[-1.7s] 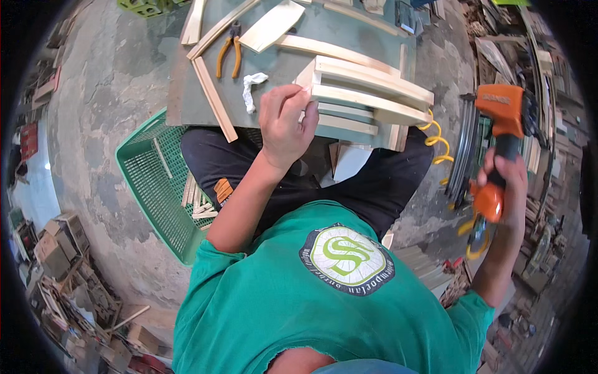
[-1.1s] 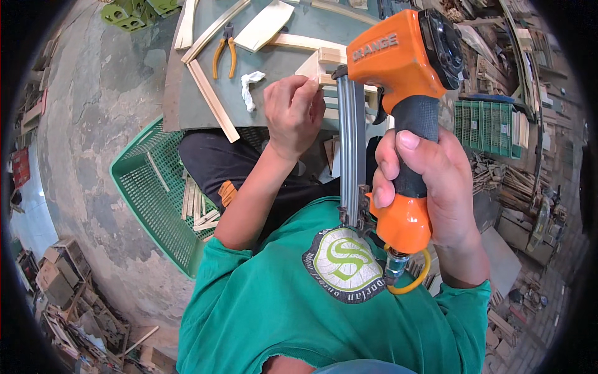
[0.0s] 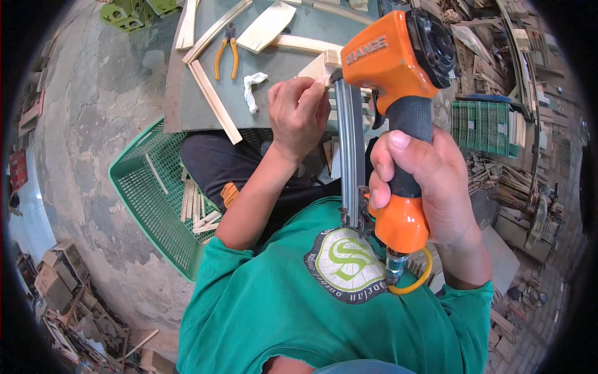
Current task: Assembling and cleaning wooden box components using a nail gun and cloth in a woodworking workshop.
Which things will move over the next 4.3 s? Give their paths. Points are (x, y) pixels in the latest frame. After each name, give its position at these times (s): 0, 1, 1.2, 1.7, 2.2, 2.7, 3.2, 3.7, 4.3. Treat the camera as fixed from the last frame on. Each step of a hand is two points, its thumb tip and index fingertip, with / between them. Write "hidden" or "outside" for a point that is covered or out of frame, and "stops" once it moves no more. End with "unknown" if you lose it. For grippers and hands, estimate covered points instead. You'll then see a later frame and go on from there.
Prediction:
orange pneumatic nail gun: (397, 117) (389, 30) (359, 33) (381, 42) stops
square wooden box tray: (325, 75) (356, 84) (356, 84) (392, 73) (424, 127) (393, 142) (416, 138) (351, 124) (345, 102)
narrow wooden strip: (334, 116) (334, 116) (334, 116) (334, 116) (334, 116) (334, 116) (339, 117) (282, 75) (278, 85)
left hand: (323, 95)/(324, 84) (318, 102)/(310, 79) (348, 102)/(366, 63) (347, 71)/(358, 25) (397, 124)/(384, 85) (365, 136)/(355, 113) (328, 120)/(329, 111) (291, 96)/(279, 85) (313, 91)/(311, 81)
right hand: (393, 133)/(383, 147) (393, 53)/(397, 29) (358, 49)/(359, 25) (433, 85)/(412, 61) (441, 149)/(440, 121) (413, 158)/(416, 136) (435, 166)/(433, 156) (384, 136)/(385, 124) (378, 113)/(378, 105)

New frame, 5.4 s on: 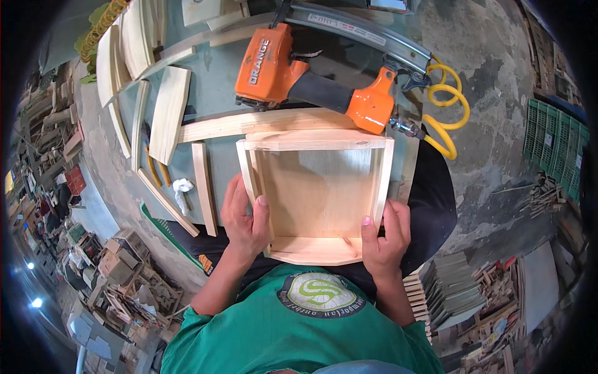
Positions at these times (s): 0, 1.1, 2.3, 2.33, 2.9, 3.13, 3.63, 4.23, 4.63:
square wooden box tray: (315, 196) (311, 185) (317, 179) (318, 180) (369, 253) (439, 266) (413, 262) (405, 259) (406, 259)
left hand: (262, 196)/(257, 173) (248, 178)/(249, 158) (262, 170)/(262, 158) (262, 170)/(263, 159) (306, 240)/(307, 218) (407, 306)/(431, 284) (308, 212)/(309, 203) (275, 213)/(274, 204) (275, 214)/(273, 203)
right hand: (368, 219)/(380, 199) (364, 238)/(385, 215) (380, 147)/(391, 133) (381, 148)/(394, 134) (384, 273)/(400, 253) (420, 296)/(424, 288) (397, 279)/(396, 278) (393, 276)/(393, 274) (394, 274)/(394, 274)

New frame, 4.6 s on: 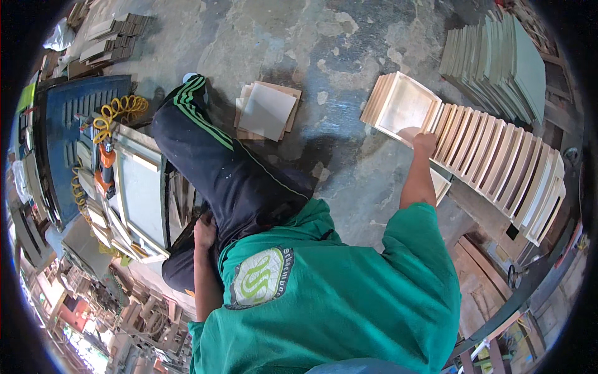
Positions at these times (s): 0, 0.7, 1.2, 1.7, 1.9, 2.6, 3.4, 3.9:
square wooden box tray: (408, 109) (354, 140) stops
left hand: (213, 219)/(211, 214) (184, 229)/(188, 236) (186, 273)/(177, 274) (187, 274)/(177, 276) (187, 275)/(178, 276) (113, 234)/(113, 233) (116, 260)/(112, 247) (111, 253)/(105, 235)
right hand: (420, 134)/(425, 134) (340, 137)/(341, 136) (224, 101)/(227, 100) (119, 158)/(103, 159) (120, 142)/(107, 147) (103, 217)/(98, 212) (109, 246)/(109, 237) (120, 248)/(112, 239)

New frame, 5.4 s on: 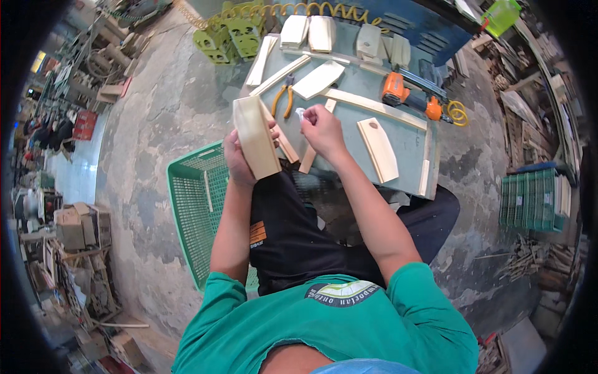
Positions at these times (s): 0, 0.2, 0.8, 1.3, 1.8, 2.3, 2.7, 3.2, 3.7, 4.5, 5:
small white twisted cloth: (303, 115) (345, 136) (403, 173) (420, 182) (416, 192) (417, 206) (420, 219) (416, 229) (409, 233) (394, 232) (389, 233)
plain curved wooden panel: (256, 137) (257, 134) (259, 136) (257, 133) (326, 187) (369, 227) (381, 236) (380, 239) (380, 231) (379, 228) (373, 224)
left hand: (236, 127)/(263, 114) (236, 125)/(264, 112) (239, 126)/(265, 113) (241, 122)/(264, 112) (305, 173)/(335, 164) (358, 223)/(379, 197) (374, 256)/(381, 205) (372, 266)/(378, 213) (376, 263)/(371, 204) (379, 264)/(378, 192) (374, 258)/(370, 186)
right hand: (307, 121)/(310, 117) (354, 140)/(352, 136) (410, 169)/(410, 163) (428, 180)/(424, 171) (423, 191)/(421, 182) (425, 208)/(420, 204) (418, 228)/(420, 209) (416, 236)/(420, 226) (410, 238)/(411, 228) (397, 235)/(396, 230) (393, 234)/(391, 229)

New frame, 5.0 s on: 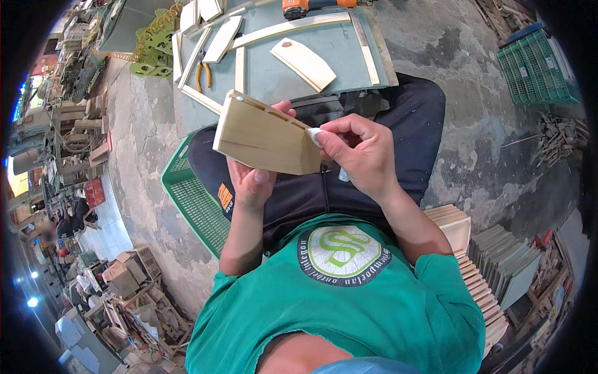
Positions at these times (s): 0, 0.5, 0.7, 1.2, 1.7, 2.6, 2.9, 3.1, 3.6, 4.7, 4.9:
small white twisted cloth: (318, 137) (331, 138) (330, 142) (358, 130) (361, 129) (367, 132) (336, 152) (331, 149) hidden (373, 144) (380, 145)
plain curved wooden panel: (266, 136) (260, 135) (262, 134) (308, 136) (318, 139) (275, 128) (273, 118) (275, 118) (274, 118) (260, 84) (266, 84)
left hand: (265, 170)/(259, 101) (251, 170)/(247, 100) (253, 168)/(248, 99) (309, 167)/(296, 112) (312, 159)/(317, 113) (243, 113)/(274, 91) (234, 106)/(277, 89) (236, 105)/(279, 89) (233, 106)/(278, 90) (257, 78)/(245, 75) (262, 75)/(241, 60)
right hand: (320, 136)/(322, 133) (333, 134)/(334, 133) (332, 139)/(332, 138) (359, 130)/(359, 120) (356, 131)/(360, 120) (359, 139)/(364, 126) (337, 163)/(342, 148) (332, 160)/(338, 147) unknown

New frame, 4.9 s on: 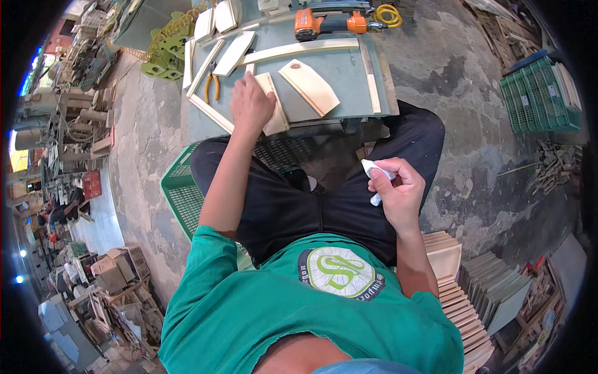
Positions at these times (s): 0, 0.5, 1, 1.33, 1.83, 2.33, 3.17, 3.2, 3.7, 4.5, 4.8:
small white twisted cloth: (375, 174) (381, 172) (368, 136) (357, 139) (360, 144) (359, 145) (351, 154) (351, 154) (351, 164) (359, 169) (357, 173)
plain curved wooden panel: (271, 105) (293, 104) stops
curved wooden panel with dark knot: (309, 87) (326, 70) (336, 147) (336, 161) (337, 164) (336, 162) (332, 160) (332, 161) (327, 155) (309, 149) (303, 146)
left hand: (268, 94)/(249, 77) (314, 71)/(316, 67) (329, 155)/(346, 122) (344, 199)/(357, 150) (345, 209)/(352, 148) (347, 207)/(348, 144) (337, 197)/(335, 128) (337, 196)/(332, 126) (329, 193)/(332, 122) (290, 175)/(306, 108) (279, 169)/(299, 104)
right hand: (372, 172)/(372, 166) (378, 171)/(379, 164) (367, 141)/(373, 132) (356, 149)/(366, 137) (359, 152)/(367, 141) (359, 151)/(364, 144) (352, 157)/(357, 152) (353, 157)/(357, 152) (351, 165)/(354, 161) (355, 168)/(358, 165) (355, 171)/(357, 168)

